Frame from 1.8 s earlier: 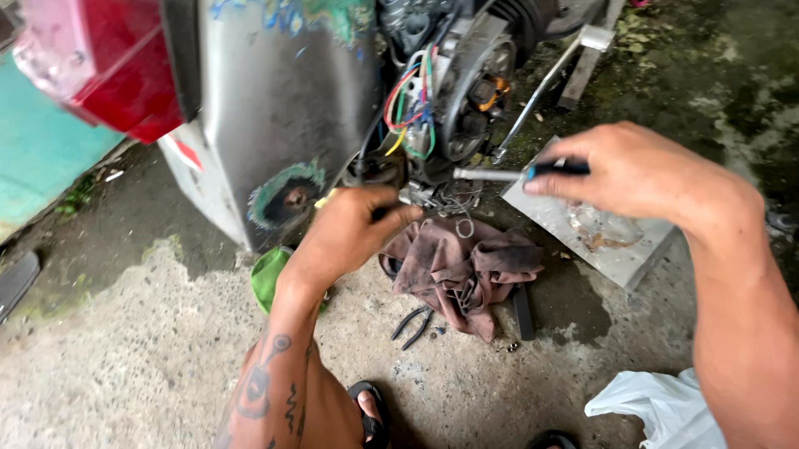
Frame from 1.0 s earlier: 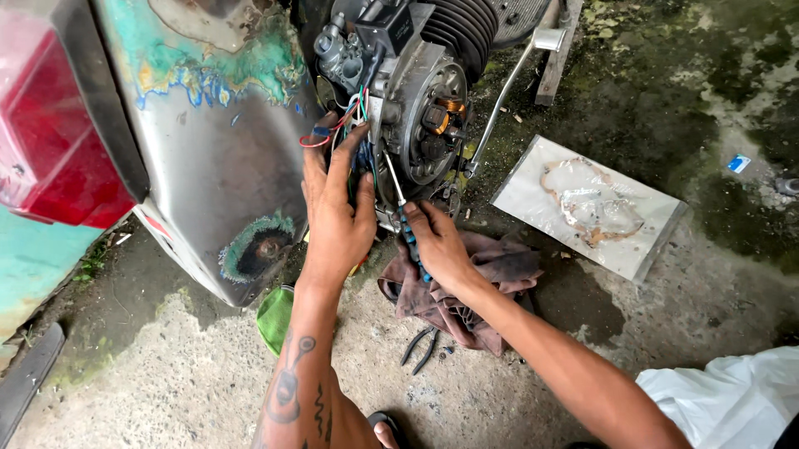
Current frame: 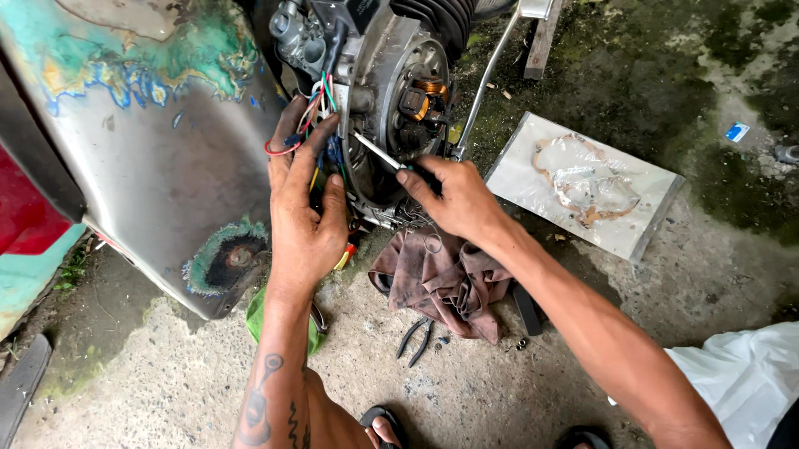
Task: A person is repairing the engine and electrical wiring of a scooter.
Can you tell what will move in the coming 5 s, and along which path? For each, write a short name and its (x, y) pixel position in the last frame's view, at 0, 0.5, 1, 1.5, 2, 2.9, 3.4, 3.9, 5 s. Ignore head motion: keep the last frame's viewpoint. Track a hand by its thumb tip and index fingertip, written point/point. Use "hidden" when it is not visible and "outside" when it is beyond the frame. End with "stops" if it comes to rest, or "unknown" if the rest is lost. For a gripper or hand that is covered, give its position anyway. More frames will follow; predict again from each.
screwdriver with blue and black handle: (408, 171) (416, 167) (403, 130) (427, 124) (412, 151) (407, 174) (398, 181) (499, 239) (403, 184)
bundle of multicoloured wires: (316, 135) (318, 130) (315, 131) (316, 133) (320, 133) (328, 131) (325, 132) (301, 143) (302, 146)
left hand: (335, 178)/(337, 117) (335, 182)/(340, 116) (325, 185)/(336, 118) (329, 187)/(336, 117) (341, 190)/(341, 117) (344, 194)/(347, 118) (342, 197)/(342, 117) (398, 247)/(380, 231) (329, 177)/(298, 144)
right hand: (405, 176)/(404, 177) (408, 158)/(403, 179) (406, 154)/(409, 140) (430, 145)/(437, 118) (411, 163)/(416, 146) (396, 184)/(396, 175) (395, 171)/(393, 204) (495, 260)/(502, 232) (394, 198)/(403, 203)

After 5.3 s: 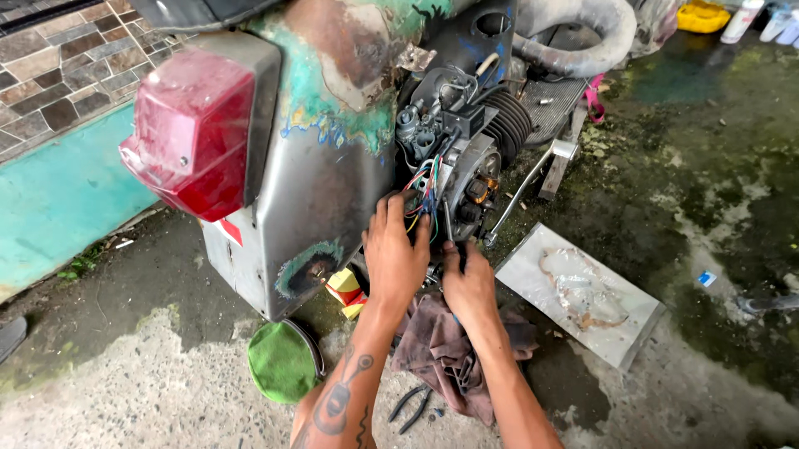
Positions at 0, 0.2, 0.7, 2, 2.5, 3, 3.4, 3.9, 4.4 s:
screwdriver with blue and black handle: (452, 247) (448, 245) (463, 245) (454, 243) (465, 238) (461, 244) (462, 239) (461, 241) (455, 249)
left hand: (423, 220)/(410, 197) (430, 222)/(415, 197) (427, 226)/(421, 200) (434, 232)/(421, 204) stops
right hand: (448, 243)/(445, 247) (445, 238)/(431, 243) (469, 226)/(440, 232) (450, 230)/(437, 237) (454, 238)/(448, 235) (455, 251)/(448, 236) (454, 247)/(455, 229) (449, 249)/(455, 228) (459, 236)/(448, 224)

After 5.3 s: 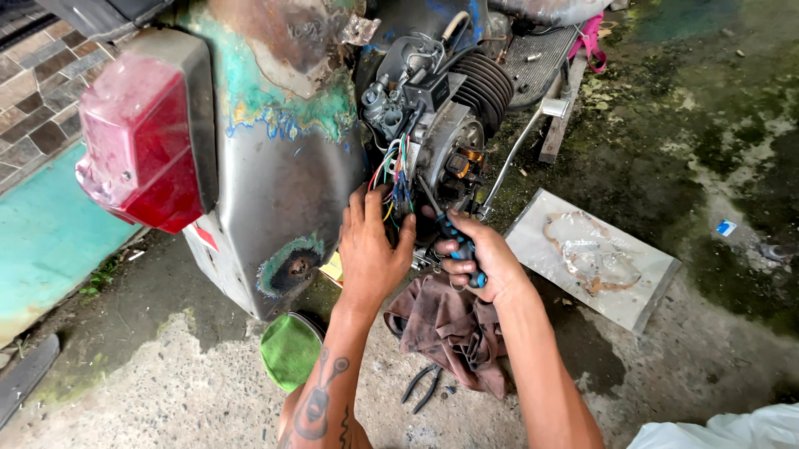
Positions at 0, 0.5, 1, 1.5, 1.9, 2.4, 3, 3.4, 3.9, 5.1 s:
screwdriver with blue and black handle: (449, 228) (437, 229) (432, 229) (442, 229) (441, 233) (444, 230) (460, 216) (452, 195) (473, 219) (448, 225)
left hand: (411, 221)/(388, 190) (412, 222)/(388, 190) (413, 228)/(390, 192) (414, 230)/(389, 190) (415, 228)/(388, 192) (414, 230)/(387, 193) (417, 228)/(388, 190) (412, 240)/(387, 198) (387, 219)/(363, 166) (402, 228)/(373, 174)
right hand: (446, 204)/(437, 215) (440, 211)/(429, 207) (436, 213)/(423, 215) (452, 219)/(436, 220) (435, 249)/(436, 230) (433, 248)/(423, 221) (449, 221)/(443, 207) (446, 202)/(439, 195) (465, 224)/(458, 213) (438, 239)/(439, 240)

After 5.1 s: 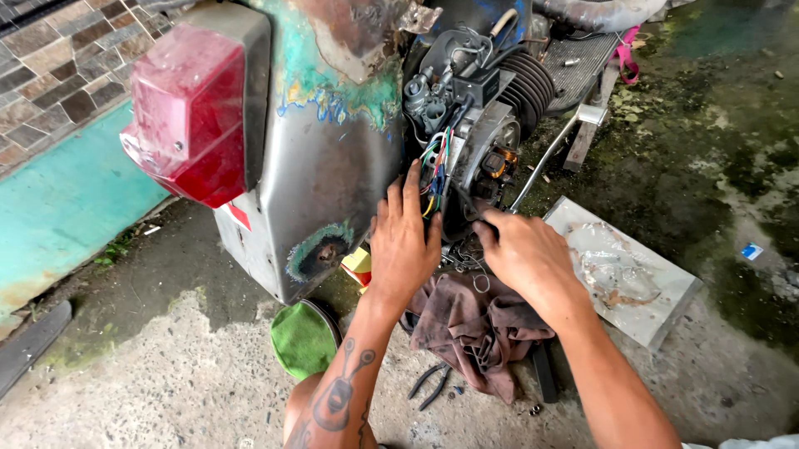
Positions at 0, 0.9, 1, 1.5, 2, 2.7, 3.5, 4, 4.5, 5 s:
screwdriver with blue and black handle: (487, 222) (483, 215) (481, 215) (499, 215) (487, 208) (475, 230) (476, 229) (471, 229) (476, 230) (483, 221)
left hand: (437, 221)/(414, 164) (434, 222)/(415, 164) (431, 223)/(416, 166) (431, 220)/(415, 163) (431, 222)/(413, 165) (435, 224)/(416, 166) (419, 199)/(413, 162) (423, 200)/(416, 163) stops
right hand: (476, 235)/(475, 236) (473, 227)/(473, 232) (474, 225)/(475, 232) (503, 226)/(499, 231) (473, 226)/(473, 224) (469, 210)/(465, 199) (479, 210)/(468, 202) (475, 211)/(463, 202) (474, 214)/(464, 204) (474, 218)/(467, 200)

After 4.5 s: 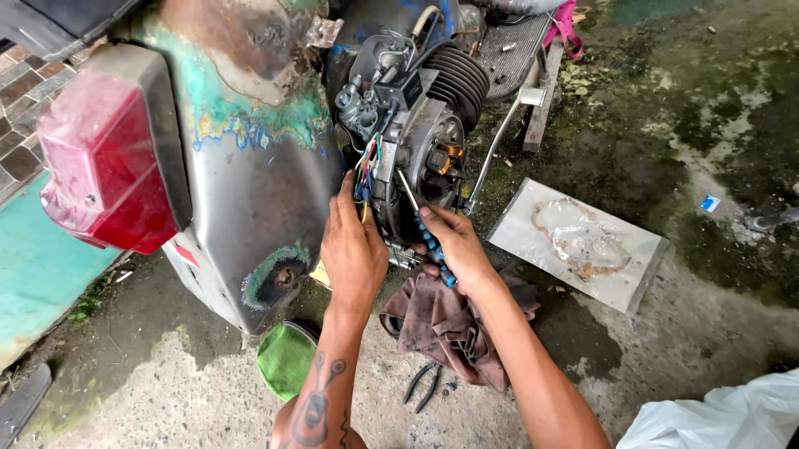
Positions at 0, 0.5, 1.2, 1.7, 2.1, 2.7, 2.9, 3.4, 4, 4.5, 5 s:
screwdriver with blue and black handle: (426, 228) (426, 220) (424, 221) (425, 221) (442, 179) (454, 152) (451, 157) (456, 224) (380, 248) (408, 277) (404, 265)
dirty brownish-pink rag: (447, 324) (447, 324) (447, 324) (447, 324) (447, 324) (447, 324) (447, 324) (447, 324) (447, 324) (453, 326) (440, 304)
left hand: (366, 209)/(350, 173) (367, 209)/(350, 172) (369, 211)/(350, 172) (369, 212)/(350, 173) (371, 219)/(350, 174) (372, 220)/(349, 178) (371, 217)/(348, 174) (385, 220)/(338, 170) (383, 240)/(403, 233) (430, 270)/(430, 257) (431, 244)/(430, 243)
right hand: (420, 214)/(411, 204) (415, 219)/(408, 201) (412, 222)/(406, 205) (426, 217)/(427, 198) (435, 181)/(432, 167) (468, 165)/(456, 156) (462, 169)/(451, 167) (456, 231)/(449, 207) (503, 216)/(492, 233) (479, 297)/(490, 292) (494, 226)/(491, 228)

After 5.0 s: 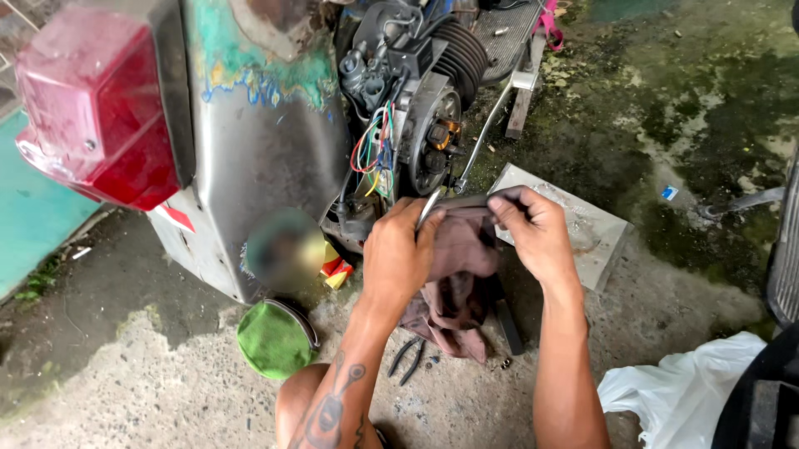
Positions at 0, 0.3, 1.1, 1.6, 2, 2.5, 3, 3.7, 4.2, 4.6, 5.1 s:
screwdriver with blue and black handle: (412, 234) (390, 226) (414, 223) (409, 251) (372, 230) (362, 223) (398, 214) (390, 237) (372, 244) (393, 239) (352, 220)
dirty brownish-pink rag: (454, 268) (445, 267) (459, 276) (453, 289) (459, 233) (452, 225) (461, 231) (465, 271) (446, 252) (474, 253) (476, 245)
left hand: (441, 213)/(437, 214) (407, 188)/(405, 235) (442, 184)/(443, 224) (462, 225)/(466, 224) (399, 196)/(400, 181) (383, 188)/(391, 190) (417, 173)/(420, 174) (409, 198)/(425, 210) (418, 202)/(408, 175) (430, 215)/(430, 217) (383, 187)/(377, 207)
right hand: (495, 201)/(492, 203) (471, 234)/(469, 221) (436, 267)/(428, 215) (428, 264)/(417, 233) (457, 121)/(456, 139) (438, 99)/(446, 123) (435, 140)/(424, 143) (465, 200)/(480, 225) (447, 194)/(422, 212) (436, 229)/(416, 201) (423, 144)/(419, 145)

